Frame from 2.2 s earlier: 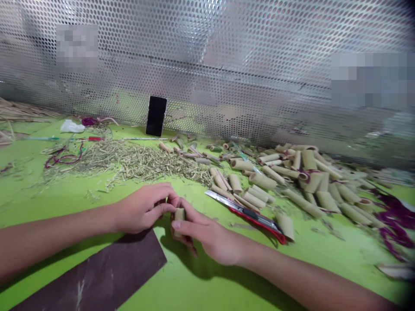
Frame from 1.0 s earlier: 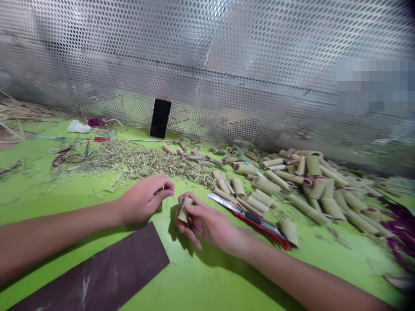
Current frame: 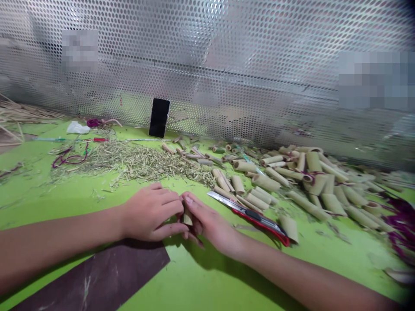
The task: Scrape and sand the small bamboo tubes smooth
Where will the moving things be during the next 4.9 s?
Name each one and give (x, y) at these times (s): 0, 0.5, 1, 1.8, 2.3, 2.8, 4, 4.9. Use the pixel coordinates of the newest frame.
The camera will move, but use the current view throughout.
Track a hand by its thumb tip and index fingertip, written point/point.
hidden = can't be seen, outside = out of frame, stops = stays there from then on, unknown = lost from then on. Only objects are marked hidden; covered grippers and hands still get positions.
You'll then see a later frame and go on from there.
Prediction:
short bamboo tube: (187, 215) (187, 215) (185, 196) (182, 204) stops
left hand: (190, 228)/(176, 219) (190, 232)/(175, 218) (181, 200)/(186, 192) (180, 204)/(173, 204) (178, 208)/(168, 208) (175, 204)/(167, 212) (170, 208)/(165, 213) (166, 199)/(162, 203)
right hand: (182, 195)/(181, 212) (185, 193)/(183, 213) (186, 188)/(176, 199) (181, 200)/(175, 193) (176, 219)/(173, 195) (175, 222)/(174, 194) (172, 215)/(172, 193) (174, 215)/(170, 194)

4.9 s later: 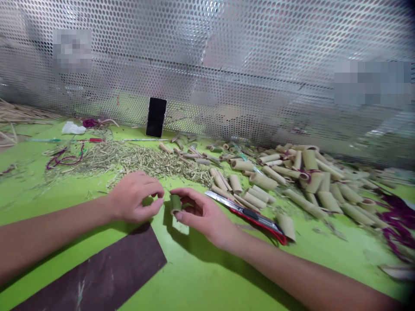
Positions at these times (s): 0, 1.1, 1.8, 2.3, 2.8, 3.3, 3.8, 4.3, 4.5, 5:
left hand: (163, 200)/(159, 204) (156, 180)/(146, 189) (178, 209)/(174, 206) (177, 208)/(175, 208) (177, 207)/(172, 207) (177, 208)/(175, 211) (174, 208)/(171, 214) (176, 207)/(168, 210) (175, 203)/(166, 210) (172, 200)/(165, 210)
right hand: (171, 216)/(167, 195) (187, 212)/(173, 194) (176, 204)/(172, 200) (176, 205)/(171, 209) (175, 207)/(171, 208) (177, 211)/(173, 205) (174, 213)/(172, 209) (177, 206)/(176, 194) (174, 208)/(176, 194) (173, 207)/(176, 195)

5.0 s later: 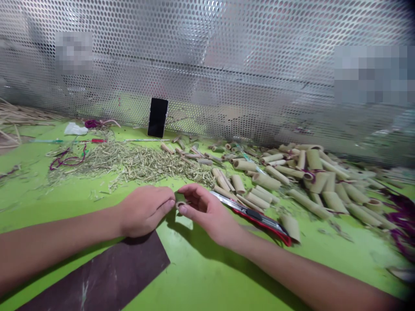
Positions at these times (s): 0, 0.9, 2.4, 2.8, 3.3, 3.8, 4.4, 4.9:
left hand: (175, 200)/(168, 210) (171, 204)/(163, 214) (189, 226)/(179, 200) (185, 220)/(181, 198) (175, 211)/(175, 200) (175, 208)/(171, 211) (181, 207)/(171, 210) (172, 203)/(166, 212)
right hand: (176, 208)/(179, 195) (174, 208)/(177, 194) (179, 202)/(171, 206) (181, 198)/(172, 201) (180, 197)/(177, 199) (179, 194)/(179, 197) (179, 190)/(180, 196) (177, 193)/(177, 198)

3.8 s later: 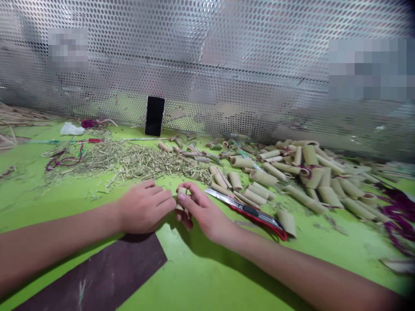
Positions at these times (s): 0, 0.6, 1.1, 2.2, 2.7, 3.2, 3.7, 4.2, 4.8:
short bamboo tube: (182, 199) (183, 195) (180, 197) (183, 201) (181, 198) (178, 214) hidden hidden (175, 210)
dark brown sandpaper sheet: (101, 275) (101, 275) (101, 275) (101, 275) (94, 290) (144, 242) stops
left hand: (172, 206)/(168, 209) (177, 204)/(168, 208) (169, 201)/(163, 210) (152, 172)/(145, 176) (107, 304)/(135, 259) (162, 242)/(173, 195) (149, 265)/(176, 199) (149, 266)/(172, 203) (143, 268)/(170, 200)
right hand: (175, 191)/(176, 195) (175, 187)/(177, 194) (173, 191)/(174, 196) (180, 191)/(173, 196) (173, 206)/(170, 200) (178, 216)/(170, 210) (169, 241)/(162, 240) (168, 255)/(156, 250) (166, 236)/(161, 234)

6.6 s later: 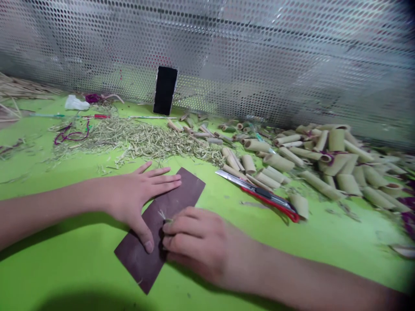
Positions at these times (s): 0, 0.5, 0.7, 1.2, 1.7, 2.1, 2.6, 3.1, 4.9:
short bamboo tube: (170, 227) (183, 195) (187, 185) (178, 211) (167, 246) (191, 186) (180, 207) (167, 232) (186, 202)
dark brown sandpaper sheet: (162, 223) (161, 223) (161, 222) (161, 223) (161, 224) (161, 221) (160, 222) (161, 224) (162, 214)
left hand: (153, 249)/(180, 180) (152, 250)/(181, 180) (152, 249)/(180, 179) (152, 247)/(181, 180) (152, 250)/(180, 180) (153, 250)/(180, 179) (152, 245)/(179, 180) (153, 244)/(180, 180) (339, 210)/(356, 192)
right hand: (173, 224)/(173, 225) (176, 221)/(177, 225) (177, 212)/(177, 214) (176, 224)/(175, 228) (173, 239)/(170, 243) (175, 214)/(173, 214) (172, 232)/(167, 231) (170, 239)/(166, 236) unknown

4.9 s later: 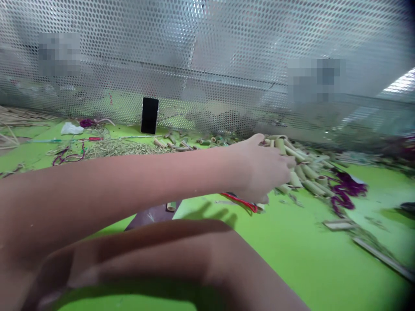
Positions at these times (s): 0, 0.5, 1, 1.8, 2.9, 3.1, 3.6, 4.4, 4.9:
short bamboo tube: (171, 206) hidden hidden (178, 191) (172, 210) (162, 228) (168, 212) (173, 194) (167, 201)
left hand: (264, 196)/(276, 184) (272, 205)/(289, 200) (197, 163)/(200, 161) (155, 222)/(164, 205) (153, 224)/(163, 202) stops

